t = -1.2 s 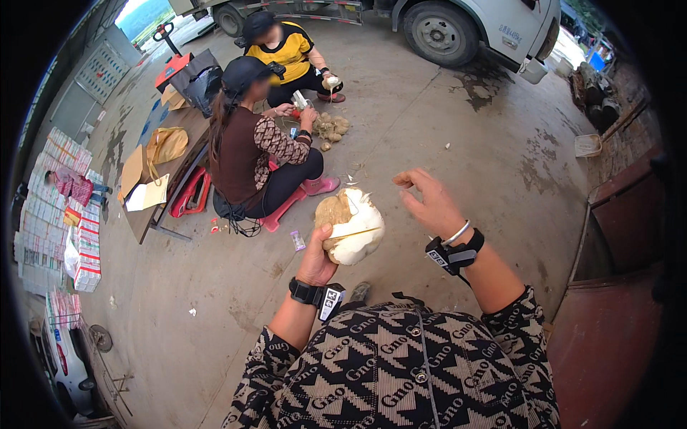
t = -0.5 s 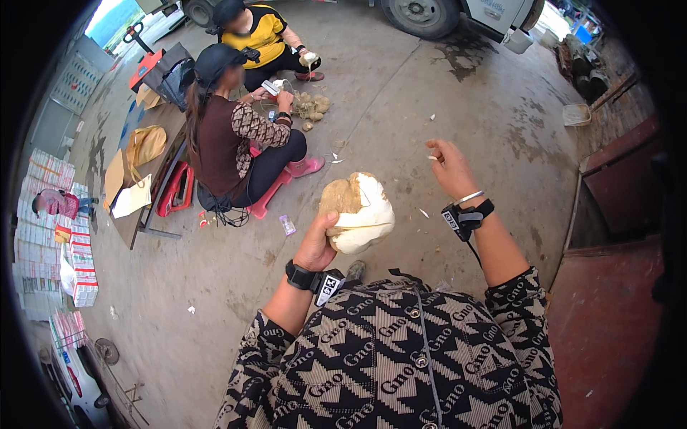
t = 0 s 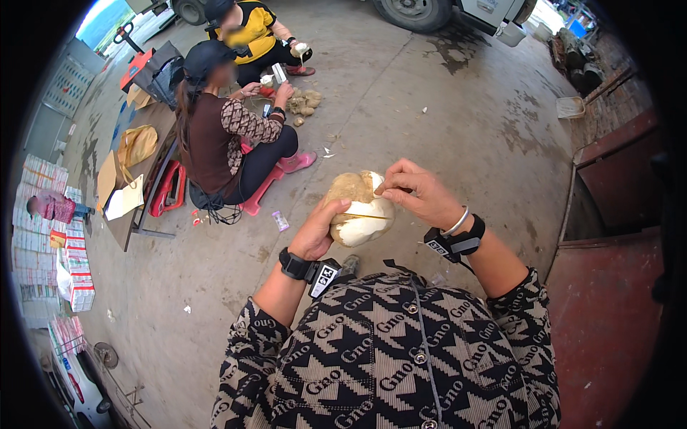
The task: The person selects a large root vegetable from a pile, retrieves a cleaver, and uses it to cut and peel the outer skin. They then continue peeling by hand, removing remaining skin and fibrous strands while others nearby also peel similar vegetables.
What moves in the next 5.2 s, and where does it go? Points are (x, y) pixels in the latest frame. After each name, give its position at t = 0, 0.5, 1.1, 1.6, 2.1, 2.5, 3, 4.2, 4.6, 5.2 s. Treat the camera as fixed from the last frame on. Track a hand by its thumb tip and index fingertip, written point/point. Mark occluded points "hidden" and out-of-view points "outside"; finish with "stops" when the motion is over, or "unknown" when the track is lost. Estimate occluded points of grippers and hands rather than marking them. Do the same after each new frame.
large partly peeled jicama root: (360, 208) (369, 220) (373, 229) (364, 227) (374, 253) (388, 245) (388, 203) (403, 196) (390, 228) (335, 274)
left hand: (345, 198)/(355, 191) (366, 212)/(372, 198) (370, 217)/(377, 208) (365, 213)/(371, 209) (376, 239)/(385, 241) (388, 238)/(396, 226) (364, 188)/(390, 187) (388, 181)/(420, 168) (373, 204)/(398, 183) (289, 248)/(335, 228)
right hand: (387, 195)/(382, 190) (381, 198)/(382, 209) (383, 205)/(385, 211) (391, 223)/(387, 217) (396, 254)/(397, 247) (418, 211)/(423, 209) (457, 187)/(460, 188) (460, 208)/(460, 199) (433, 227)/(433, 220) (370, 259)/(368, 254)

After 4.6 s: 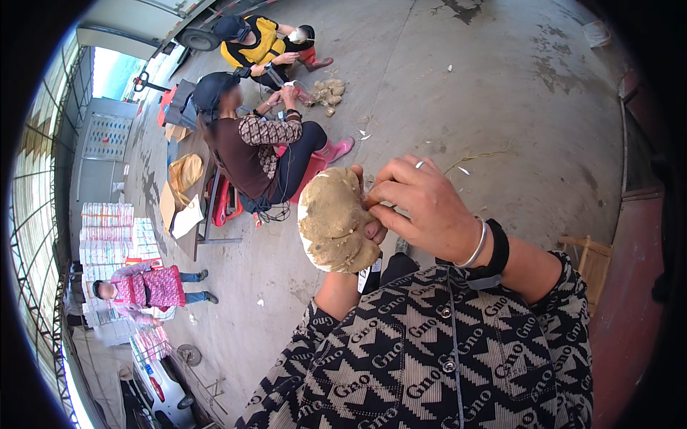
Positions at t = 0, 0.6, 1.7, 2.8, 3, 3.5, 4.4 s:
large partly peeled jicama root: (336, 220) (308, 268) (266, 306) (271, 300) (273, 296) (292, 286) (312, 280)
left hand: (325, 197)/(352, 168) (272, 248)/(314, 223) (260, 285)/(266, 275) (252, 292)/(271, 274) (254, 286)/(273, 268) (270, 276)/(296, 263) (300, 266)/(324, 260)
right hand: (380, 212)/(377, 204) (332, 252)/(330, 248) (259, 299)/(252, 298) (276, 293)/(266, 289) (275, 291)/(264, 286) (303, 280)/(295, 271) (332, 252)/(327, 247)

